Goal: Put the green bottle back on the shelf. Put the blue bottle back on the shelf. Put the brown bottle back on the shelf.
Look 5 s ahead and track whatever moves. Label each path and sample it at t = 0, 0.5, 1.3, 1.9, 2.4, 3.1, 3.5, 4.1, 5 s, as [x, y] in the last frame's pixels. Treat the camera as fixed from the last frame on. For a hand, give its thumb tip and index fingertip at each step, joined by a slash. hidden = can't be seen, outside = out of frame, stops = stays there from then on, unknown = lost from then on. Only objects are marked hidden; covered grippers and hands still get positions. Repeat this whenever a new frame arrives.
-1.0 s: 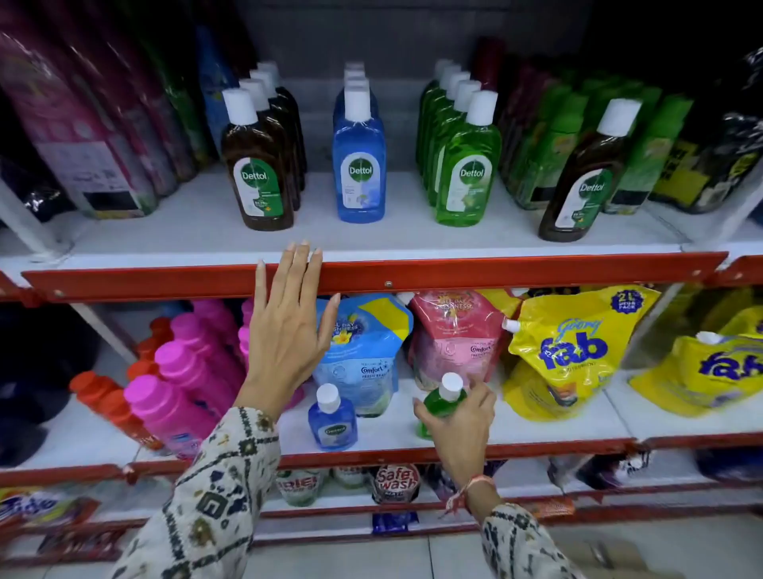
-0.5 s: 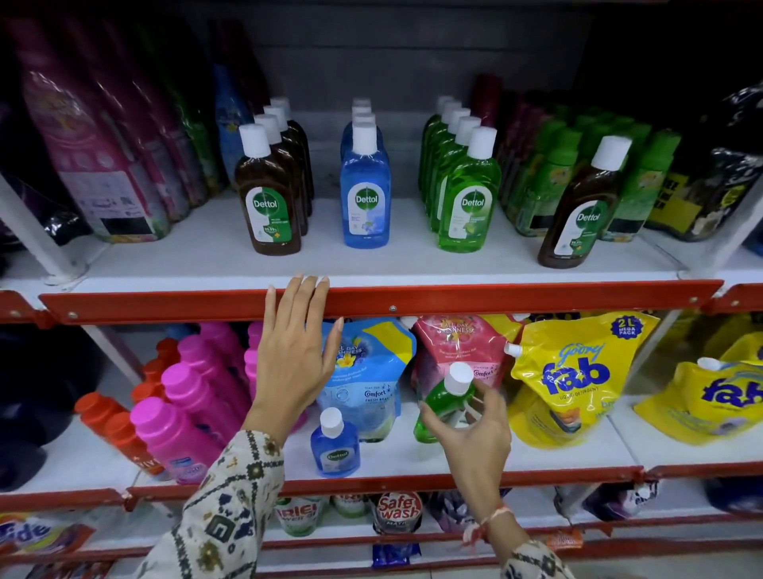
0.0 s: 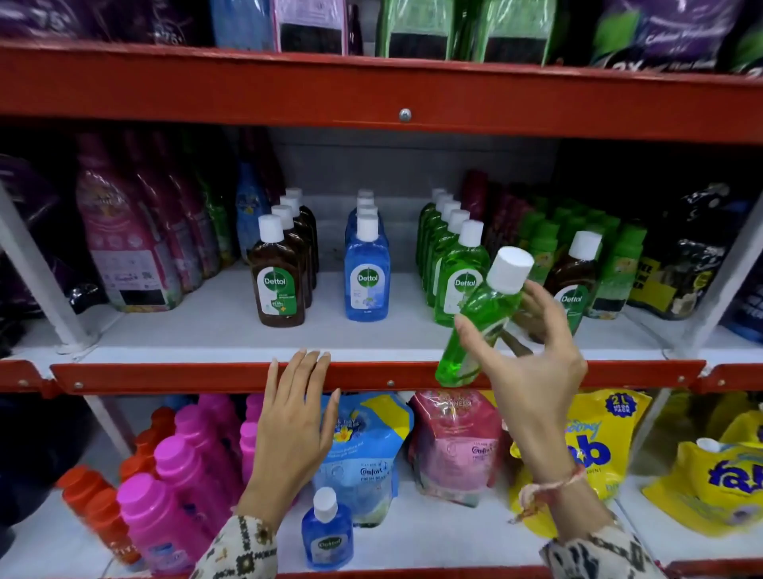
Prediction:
green Dettol bottle: [482, 320] [474, 297] [468, 300] stops
blue Dettol bottle: [327, 531] [327, 531] [327, 531] [325, 525] [336, 486] [373, 291] [369, 298] stops
brown Dettol bottle: [571, 285] [571, 285] [571, 285] [571, 285] [571, 285] [571, 285] [571, 285] [571, 285] [538, 293]
left hand: [335, 390]/[324, 357] [335, 390]/[325, 360] [311, 389]/[298, 353] [288, 384]/[275, 353] [286, 386]/[276, 351] [289, 389]/[280, 353] [294, 385]/[285, 351] [335, 379]/[320, 340] [308, 382]/[292, 346]
right hand: [460, 320]/[520, 277] [454, 286]/[496, 259] [449, 329]/[484, 308] [288, 535]/[347, 511] [304, 503]/[353, 464] [349, 288]/[396, 257] [347, 287]/[387, 258] [493, 302]/[506, 290] [502, 303]/[562, 294]

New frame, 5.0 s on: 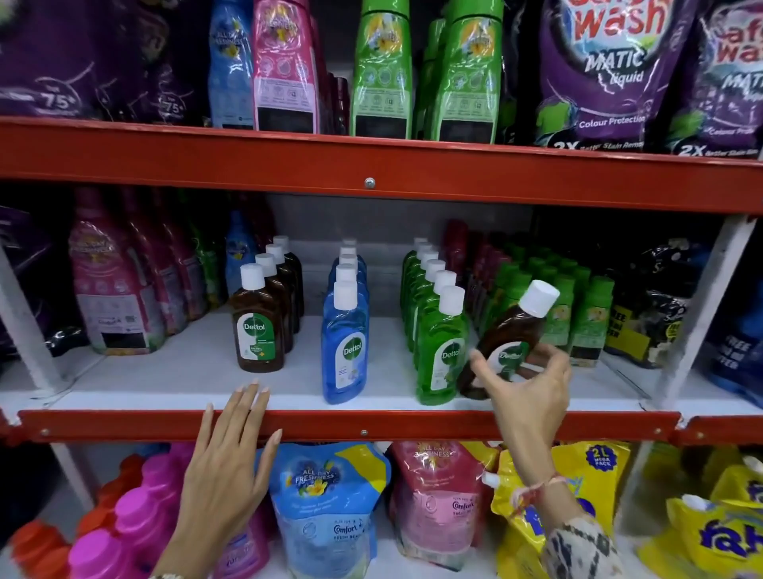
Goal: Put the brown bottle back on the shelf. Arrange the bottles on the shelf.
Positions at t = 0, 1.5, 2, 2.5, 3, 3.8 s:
brown Dettol bottle: [508, 343] [247, 345] stops
left hand: [279, 432]/[267, 393] [187, 378]/[223, 352] [157, 358]/[213, 344] [266, 359]/[305, 356] [287, 341]/[311, 350] [397, 349]/[420, 385]
right hand: [473, 353]/[532, 344] [261, 342]/[263, 365] [289, 347]/[279, 361] [371, 335]/[357, 349] [374, 340]/[356, 368] [489, 344]/[469, 380]

